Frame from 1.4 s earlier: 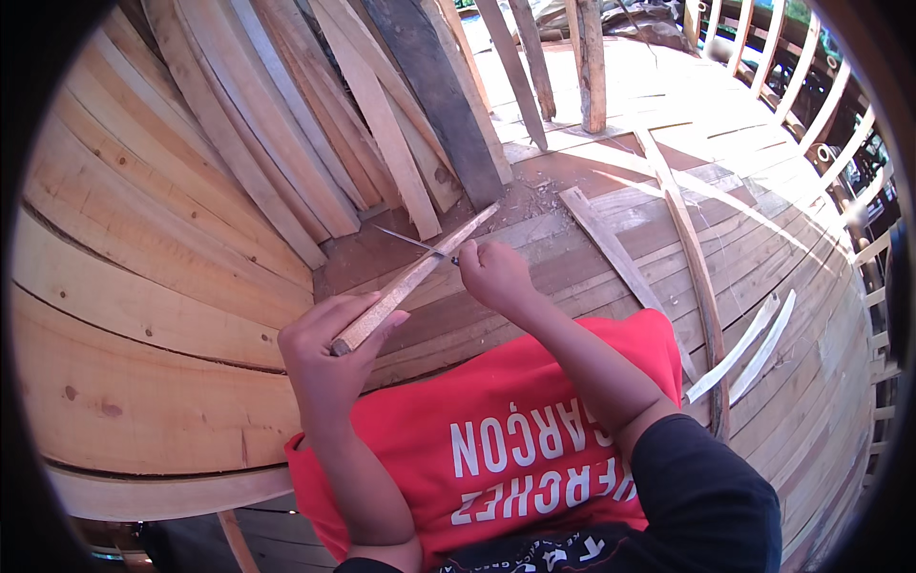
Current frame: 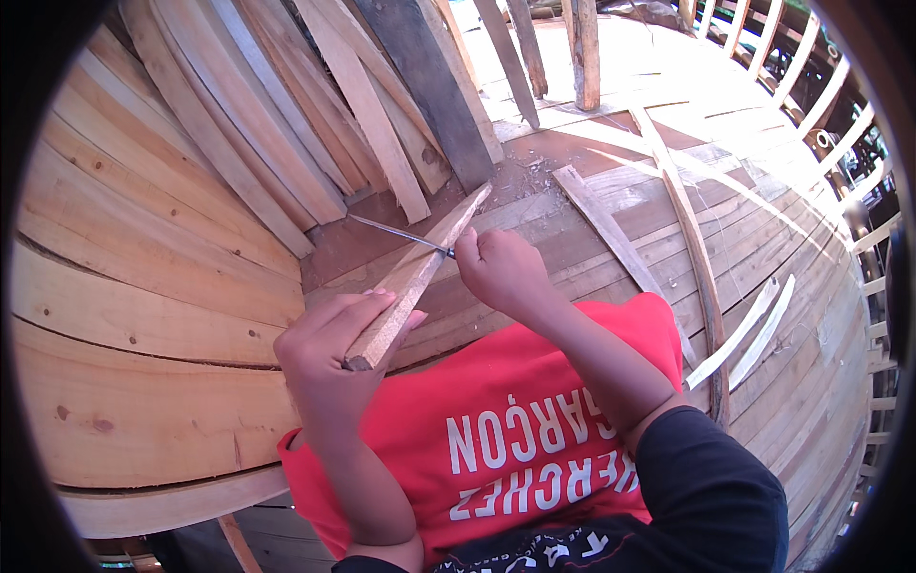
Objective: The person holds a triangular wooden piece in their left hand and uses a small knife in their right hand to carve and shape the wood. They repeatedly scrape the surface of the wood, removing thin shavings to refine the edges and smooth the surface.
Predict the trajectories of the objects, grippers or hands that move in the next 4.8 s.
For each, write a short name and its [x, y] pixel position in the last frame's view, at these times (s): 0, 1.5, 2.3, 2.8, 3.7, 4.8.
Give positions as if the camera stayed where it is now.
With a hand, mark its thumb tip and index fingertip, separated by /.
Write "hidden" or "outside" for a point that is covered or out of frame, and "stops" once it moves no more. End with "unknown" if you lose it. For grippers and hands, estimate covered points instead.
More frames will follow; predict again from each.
triangular wooden piece: [411, 286] [401, 249] [389, 254] [382, 254] [371, 255] [366, 255]
small knife: [426, 244] [480, 196] [480, 197] [460, 207] [467, 198] [445, 220]
left hand: [409, 318]/[382, 299] [365, 271]/[345, 271] [360, 276]/[343, 277] [355, 279]/[337, 280] [325, 263]/[314, 285] [316, 266]/[308, 286]
right hand: [468, 233]/[481, 266] [497, 195]/[496, 218] [493, 197]/[492, 226] [482, 199]/[481, 225] [470, 211]/[478, 225] [458, 223]/[466, 232]

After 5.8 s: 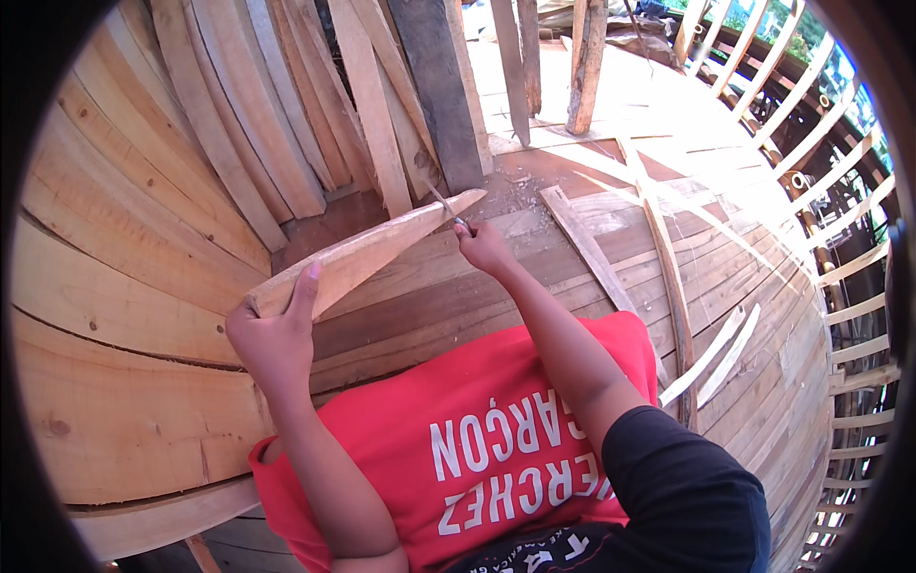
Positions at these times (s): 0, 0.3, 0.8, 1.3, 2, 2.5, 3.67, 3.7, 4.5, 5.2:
triangular wooden piece: [361, 258] [361, 256] [372, 254] [373, 257] [367, 263] [383, 256] [381, 259] [394, 255] [381, 256] [381, 255]
small knife: [452, 213] [453, 213] [460, 209] [449, 205] [418, 224] [430, 216] [433, 212] [459, 200] stops
left hand: [310, 265]/[292, 286] [311, 266]/[293, 285] [319, 260]/[301, 277] [331, 269]/[312, 279] [318, 273]/[296, 290] [348, 272]/[324, 286] [362, 273]/[338, 274] [368, 272]/[343, 272] [357, 271]/[335, 275] [353, 268]/[329, 276]
right hand: [459, 227]/[462, 238] [462, 227]/[464, 228] [475, 227]/[478, 227] [458, 217]/[463, 233] [448, 222]/[446, 252] [456, 217]/[456, 246] [476, 211]/[473, 235] [483, 211]/[479, 233] [473, 210]/[469, 233] [481, 206]/[479, 230]

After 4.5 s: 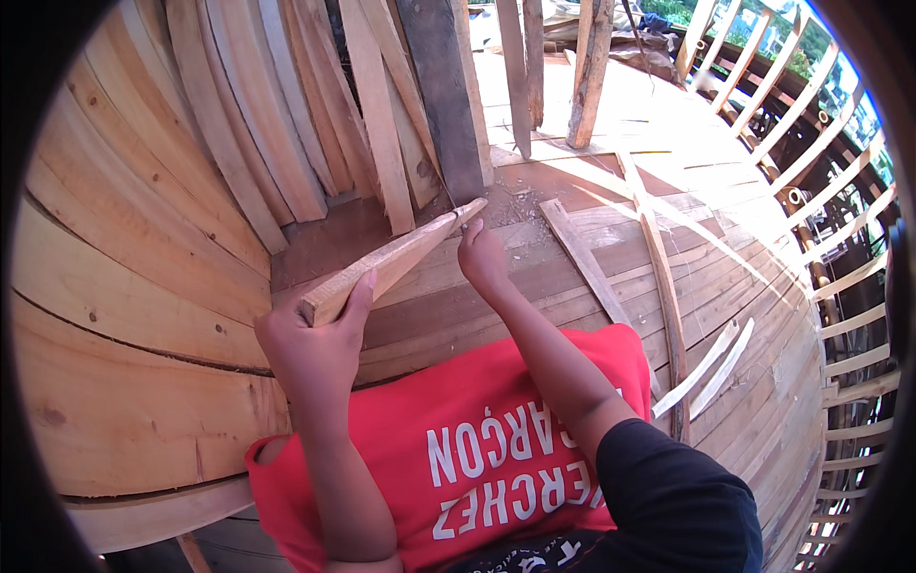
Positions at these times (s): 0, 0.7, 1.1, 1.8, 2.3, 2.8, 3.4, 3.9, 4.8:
small knife: [458, 215] [463, 210] [454, 211] [438, 219] [466, 220] [464, 210] [457, 207] [463, 207] [477, 209]
left hand: [364, 278]/[341, 280] [360, 274]/[335, 281] [354, 274]/[329, 290] [353, 278]/[330, 292] [349, 277]/[324, 293] [354, 270]/[331, 299] [356, 273]/[333, 293] [354, 271]/[329, 303] [373, 274]/[349, 290]
right hand: [475, 220]/[470, 243] [484, 217]/[480, 241] [478, 218]/[475, 245] [462, 219]/[466, 244] [471, 217]/[472, 243] [472, 221]/[479, 231] [468, 207]/[475, 226] [485, 209]/[486, 233] [498, 213]/[497, 234]

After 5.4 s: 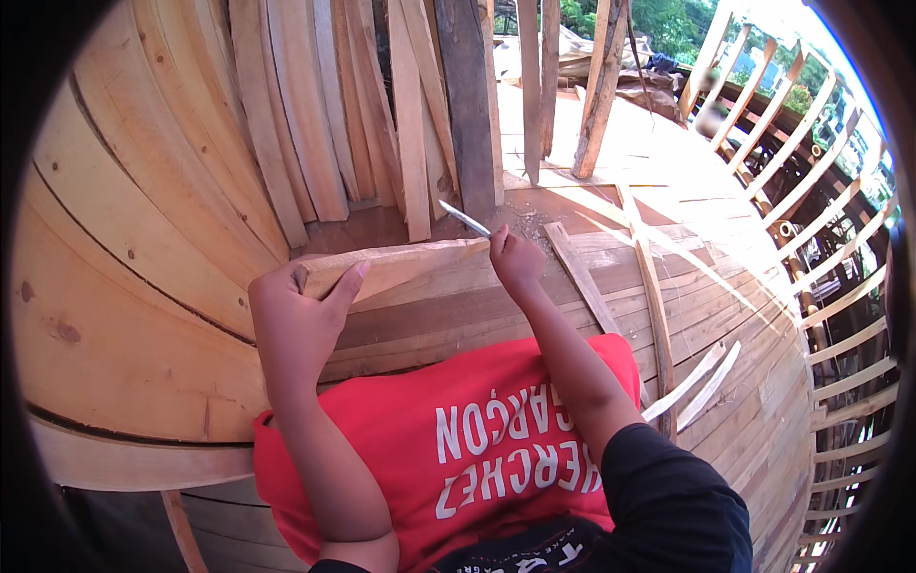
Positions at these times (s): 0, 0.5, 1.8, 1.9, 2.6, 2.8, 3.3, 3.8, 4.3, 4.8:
triangular wooden piece: [392, 268] [380, 283] [455, 285] [444, 289] [459, 303] [447, 304] [422, 307] [397, 300] [415, 302] [403, 293]
small knife: [479, 229] [477, 257] [461, 264] [460, 265] [455, 268] [458, 269] [449, 265] [464, 262] [454, 271] [449, 261]
left hand: [354, 265]/[329, 278] [336, 276]/[294, 223] [273, 352]/[390, 243] [262, 332]/[371, 254] [322, 364]/[420, 323] [308, 357]/[398, 317] [282, 348]/[386, 306] [257, 333]/[328, 301] [254, 363]/[337, 318] [259, 337]/[298, 274]
right hand: [502, 229]/[503, 248] [480, 265]/[482, 280] [485, 265]/[479, 286] [484, 266]/[478, 288] [492, 269]/[487, 291] [480, 267]/[476, 288] [475, 263]/[474, 282] [483, 264]/[481, 284] [460, 278]/[466, 288] [473, 263]/[469, 283]

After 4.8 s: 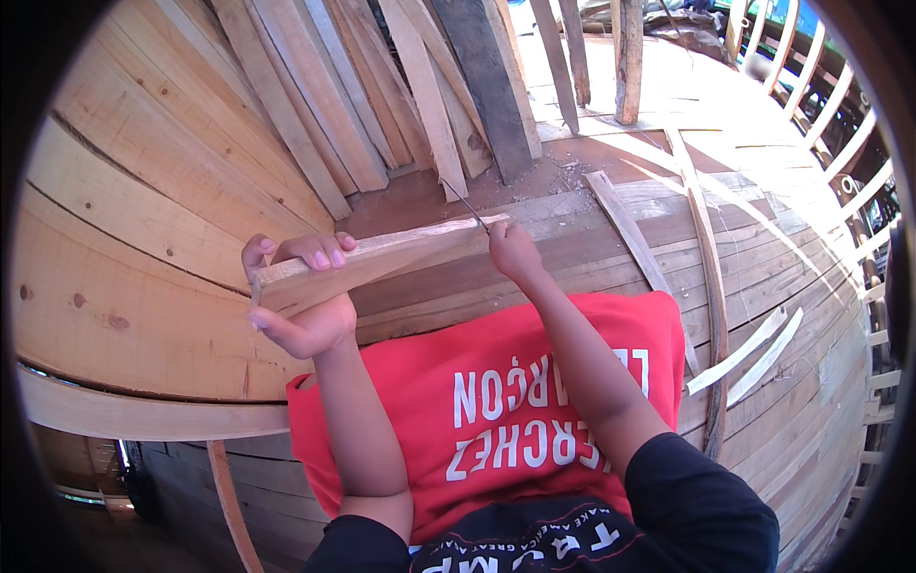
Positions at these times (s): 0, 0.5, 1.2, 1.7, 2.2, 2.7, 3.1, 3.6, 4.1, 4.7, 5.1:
triangular wooden piece: [376, 259] [353, 264] [343, 264] [341, 266] [336, 267] [323, 267] [329, 267] [361, 261] [338, 272] [352, 276] [338, 285]
small knife: [479, 221] [490, 221] [491, 216] [491, 217] [492, 217] [486, 219] [476, 220] [496, 218] [461, 226] [493, 214] [492, 221]
left hand: [245, 309]/[280, 254] [219, 323]/[256, 245] [244, 287]/[257, 268] [235, 290]/[252, 272] [235, 309]/[241, 275] [280, 282]/[218, 308] [234, 318]/[232, 251] [236, 320]/[298, 250] [249, 323]/[293, 258] [266, 325]/[336, 246] [265, 328]/[330, 258]
right hand: [502, 221]/[504, 241] [505, 218]/[509, 238] [505, 217]/[510, 236] [505, 217]/[512, 238] [506, 219]/[512, 235] [499, 217]/[505, 235] [489, 217]/[499, 237] [510, 214]/[513, 236] [481, 222]/[489, 249] [514, 213]/[518, 238] [508, 215]/[513, 239]

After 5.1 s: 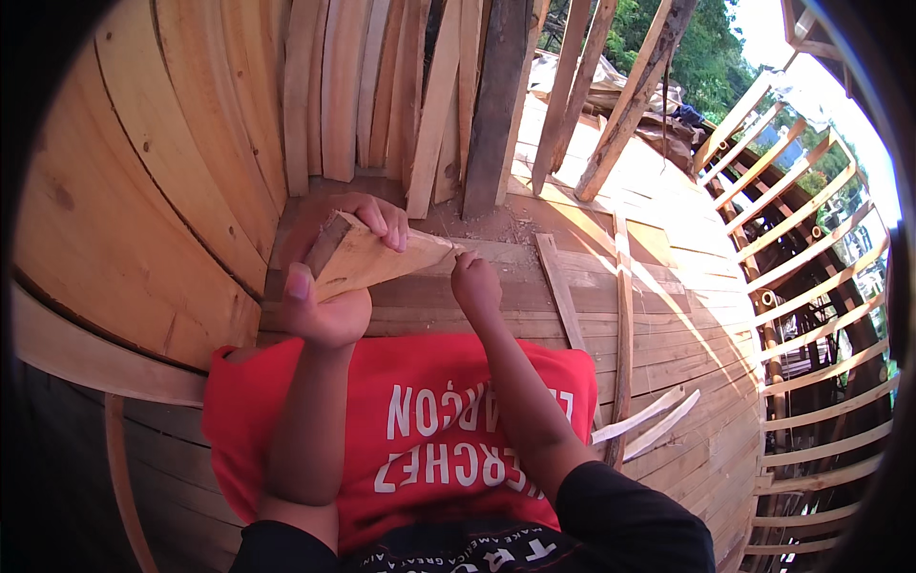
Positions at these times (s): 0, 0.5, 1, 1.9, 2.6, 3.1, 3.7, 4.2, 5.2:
triangular wooden piece: [386, 256] [378, 262] [426, 281] [401, 245] [433, 252] [424, 241] [429, 242] [420, 240] [440, 241]
small knife: [454, 249] [439, 248] [464, 262] [439, 244] [445, 252] [445, 252] [444, 242] [418, 247] [457, 248]
left hand: [287, 274]/[374, 227] [289, 281]/[372, 227] [392, 292]/[449, 268] [255, 273]/[311, 273] [304, 294]/[356, 314] [283, 277]/[332, 296] [285, 287]/[338, 278] [290, 290]/[328, 284] [306, 280]/[367, 289]
right hand: [472, 248]/[466, 272] [459, 252]/[455, 274] [480, 262]/[489, 287] [450, 254]/[452, 287] [470, 257]/[466, 284] [467, 255]/[458, 277] [464, 247]/[452, 274] [452, 249]/[443, 275] [475, 250]/[466, 274]

